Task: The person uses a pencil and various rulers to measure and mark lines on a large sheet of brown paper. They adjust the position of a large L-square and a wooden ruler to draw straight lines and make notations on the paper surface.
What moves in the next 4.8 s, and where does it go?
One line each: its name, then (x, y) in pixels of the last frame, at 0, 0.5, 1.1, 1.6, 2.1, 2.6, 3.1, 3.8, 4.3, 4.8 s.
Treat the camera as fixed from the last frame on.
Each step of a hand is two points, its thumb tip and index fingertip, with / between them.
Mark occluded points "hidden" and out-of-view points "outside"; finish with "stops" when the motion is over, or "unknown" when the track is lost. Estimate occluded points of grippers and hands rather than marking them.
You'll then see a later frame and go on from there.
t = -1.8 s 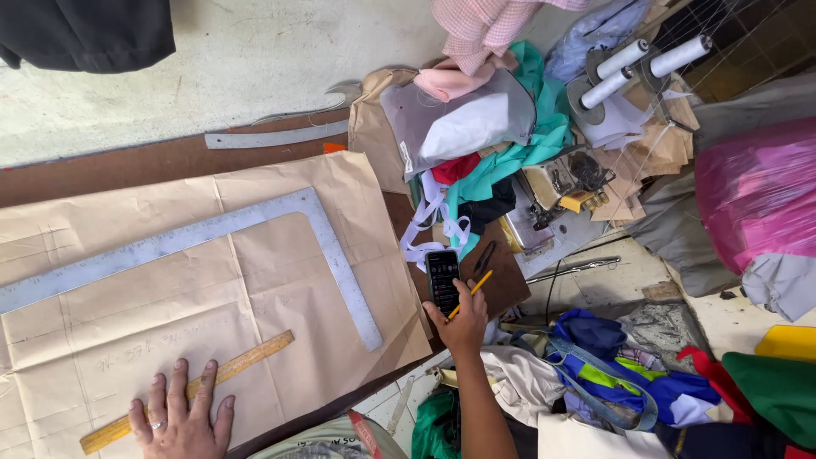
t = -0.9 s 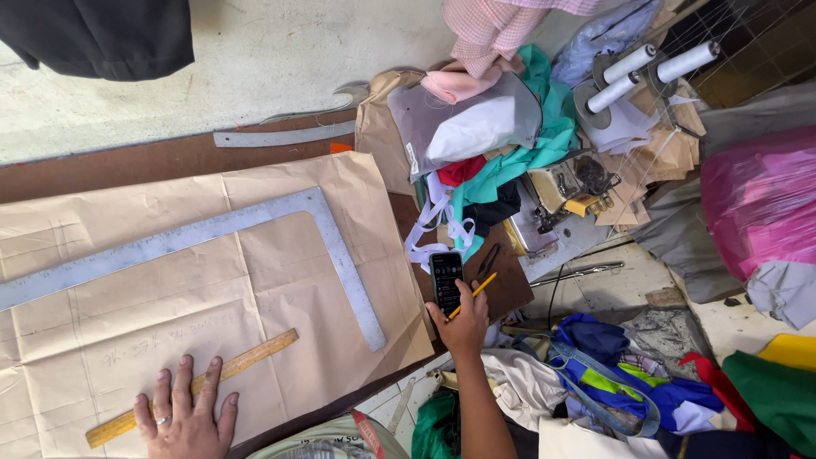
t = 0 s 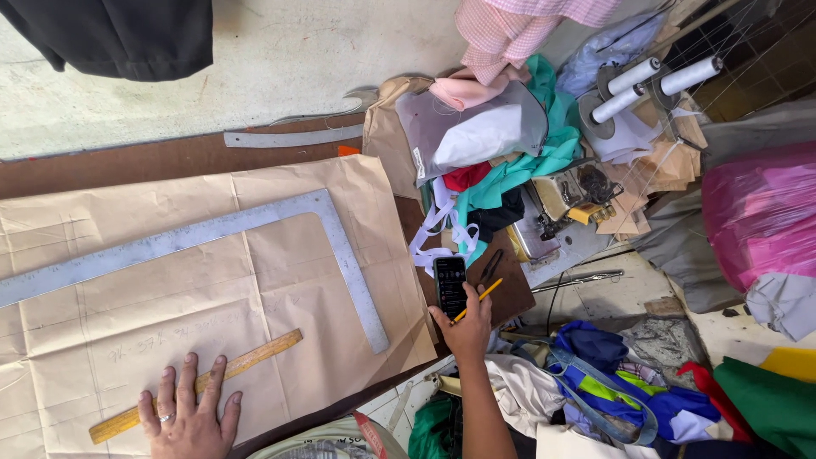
metal L-square ruler: (182, 237) (182, 237) (199, 248) (243, 236) (240, 237) (236, 236) (213, 238) stops
yellow pencil: (477, 301) (472, 307) (386, 306) (403, 314) (404, 315) (477, 326) (475, 302) (479, 331) (483, 304) (482, 302)
left hand: (237, 390)/(219, 356) (238, 388)/(219, 357) (233, 306)/(205, 267) (272, 272)/(258, 237) (258, 270)/(253, 236) (283, 289)/(267, 250) (192, 389)/(168, 367) (173, 419)/(131, 398) stops
right hand: (431, 308)/(464, 285) (432, 308)/(458, 290) (363, 320)/(374, 292) (374, 324)/(392, 299) (375, 323)/(392, 299) (433, 323)/(477, 307) (433, 309)/(458, 285) (441, 330)/(469, 310) (443, 313)/(466, 289) (440, 312)/(466, 287)

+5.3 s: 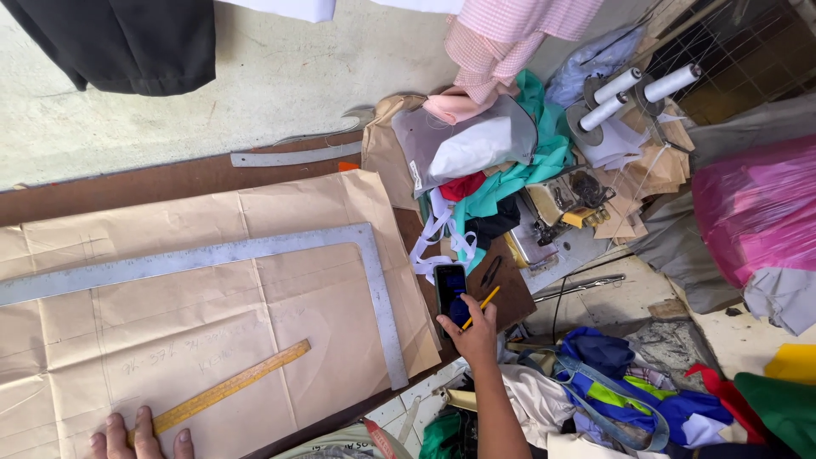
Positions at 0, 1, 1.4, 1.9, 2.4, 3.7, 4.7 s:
yellow pencil: (481, 309) (477, 332) (485, 334) (479, 335) (480, 333) (488, 337) (404, 325)
left hand: (181, 427)/(141, 409) (181, 430)/(141, 410) (182, 428)/(143, 408) (183, 429)/(143, 409) (181, 429)/(143, 409) (182, 429)/(144, 409) (210, 405)/(177, 382)
right hand: (440, 320)/(462, 296) (470, 341)/(456, 324) (475, 337)/(464, 323) (472, 343)/(458, 327) (473, 345)/(460, 324) (475, 339)/(469, 325) (379, 331)/(388, 315)

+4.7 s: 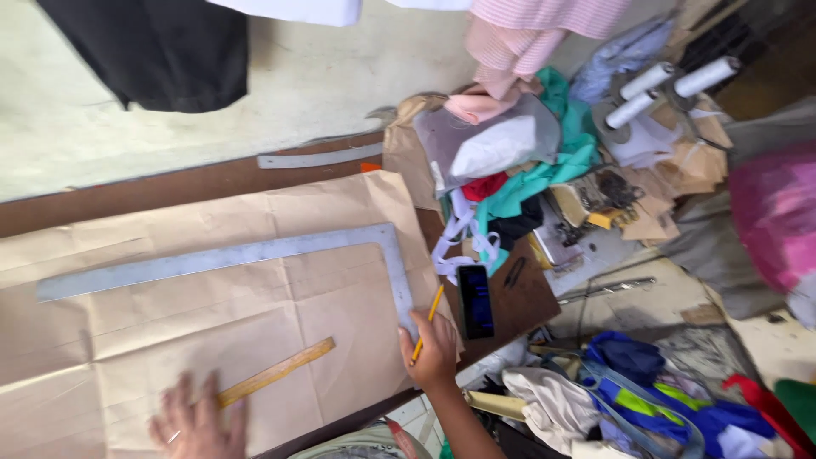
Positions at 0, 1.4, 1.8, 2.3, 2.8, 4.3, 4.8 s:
metal L-square ruler: (261, 250) (278, 250) (278, 250) (279, 251) (276, 253) (167, 291) (161, 288)
yellow pencil: (427, 324) (418, 292) (418, 291) (358, 245) (306, 227) (345, 283) (319, 268)
left hand: (240, 397)/(210, 373) (291, 281)/(274, 247) (290, 282)/(274, 248) (289, 283)/(277, 250) (283, 284)/(275, 250) (170, 277)/(151, 284) (170, 270)/(149, 277)
right hand: (402, 329)/(411, 313) (391, 297)/(408, 275) (392, 296)/(407, 275) (339, 244)/(336, 240) (287, 226)/(288, 232) (340, 281)/(339, 272) (316, 273)/(314, 260)

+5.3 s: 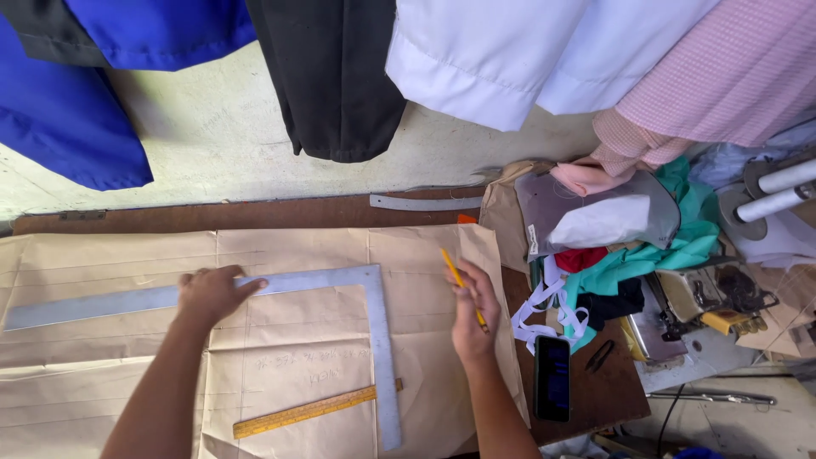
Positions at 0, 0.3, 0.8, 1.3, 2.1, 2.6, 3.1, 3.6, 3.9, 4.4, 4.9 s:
metal L-square ruler: (247, 287) (180, 306) (172, 315) (179, 313) (180, 312) (181, 312) (194, 309) stops
yellow pencil: (464, 291) (423, 287) (400, 250) (398, 251) (399, 252) (401, 251) (404, 252) (405, 251) (406, 251) (425, 274) (383, 302)
left hand: (263, 279)/(245, 279) (217, 296)/(197, 283) (259, 325)/(216, 306) stops
right hand: (461, 286)/(458, 261) (407, 280)/(406, 277) (383, 248)/(381, 252) (380, 250)/(379, 254) (383, 250)/(381, 257) (383, 252)/(381, 257) (385, 255)/(389, 263) (389, 258)/(387, 262) (390, 256)/(388, 262) (412, 259)/(409, 264) (381, 290)/(380, 288)

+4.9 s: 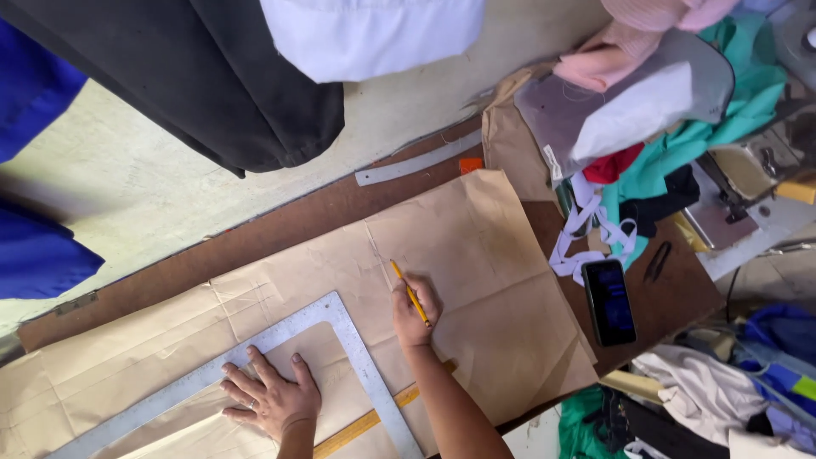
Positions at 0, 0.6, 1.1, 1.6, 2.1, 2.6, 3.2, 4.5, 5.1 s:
metal L-square ruler: (229, 360) (233, 359) (249, 356) (168, 382) (210, 375) (212, 394) (313, 292) (305, 293) (301, 294)
wooden ruler: (376, 417) (376, 417) (403, 405) (545, 280) (562, 282) stops
yellow pencil: (411, 293) (415, 292) (466, 379) (577, 347) (466, 244) (393, 351) (483, 339) (395, 320) (295, 274)
left hand: (295, 355)/(248, 349) (294, 355)/(247, 347) (272, 348)/(248, 351) (186, 388)/(156, 357) (231, 376)/(194, 352) (319, 436)/(274, 423) (321, 330)/(293, 300) (319, 336)/(294, 304) (315, 337)/(297, 309)
right hand: (404, 281)/(402, 280) (410, 280)/(408, 277) (445, 377)/(448, 365) (554, 343)/(571, 337) (452, 244)/(450, 228) (385, 359)/(379, 341) (462, 345)/(473, 322) (383, 322)/(378, 309) (280, 280)/(288, 280)

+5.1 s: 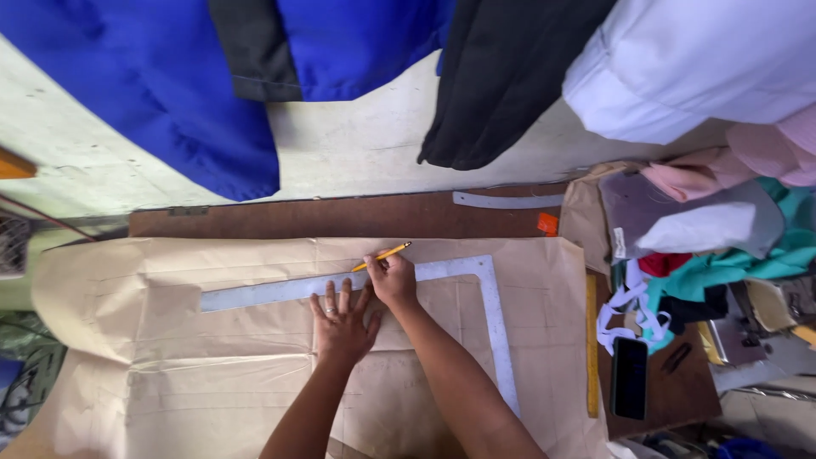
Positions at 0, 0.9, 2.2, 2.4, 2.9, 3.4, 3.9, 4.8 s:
metal L-square ruler: (380, 275) (389, 331) (434, 402) (432, 399) (431, 397) (428, 398) (425, 396) (434, 394)
yellow pencil: (380, 258) (514, 362) (535, 413) (534, 411) (538, 409) (537, 408) (535, 405) (387, 373)
left hand: (381, 317)/(369, 287) (376, 411)/(358, 371) (391, 402)/(331, 385) (394, 402)/(334, 385) (394, 402)/(334, 384) (394, 402)/(333, 386) (395, 401)/(334, 385) (388, 397)/(336, 381)
right hand: (366, 257)/(371, 260) (504, 358)/(512, 346) (518, 420)/(522, 397) (516, 417)/(521, 397) (519, 413)/(522, 394) (518, 413)/(521, 393) (517, 411)/(521, 391) (372, 375)/(375, 374)

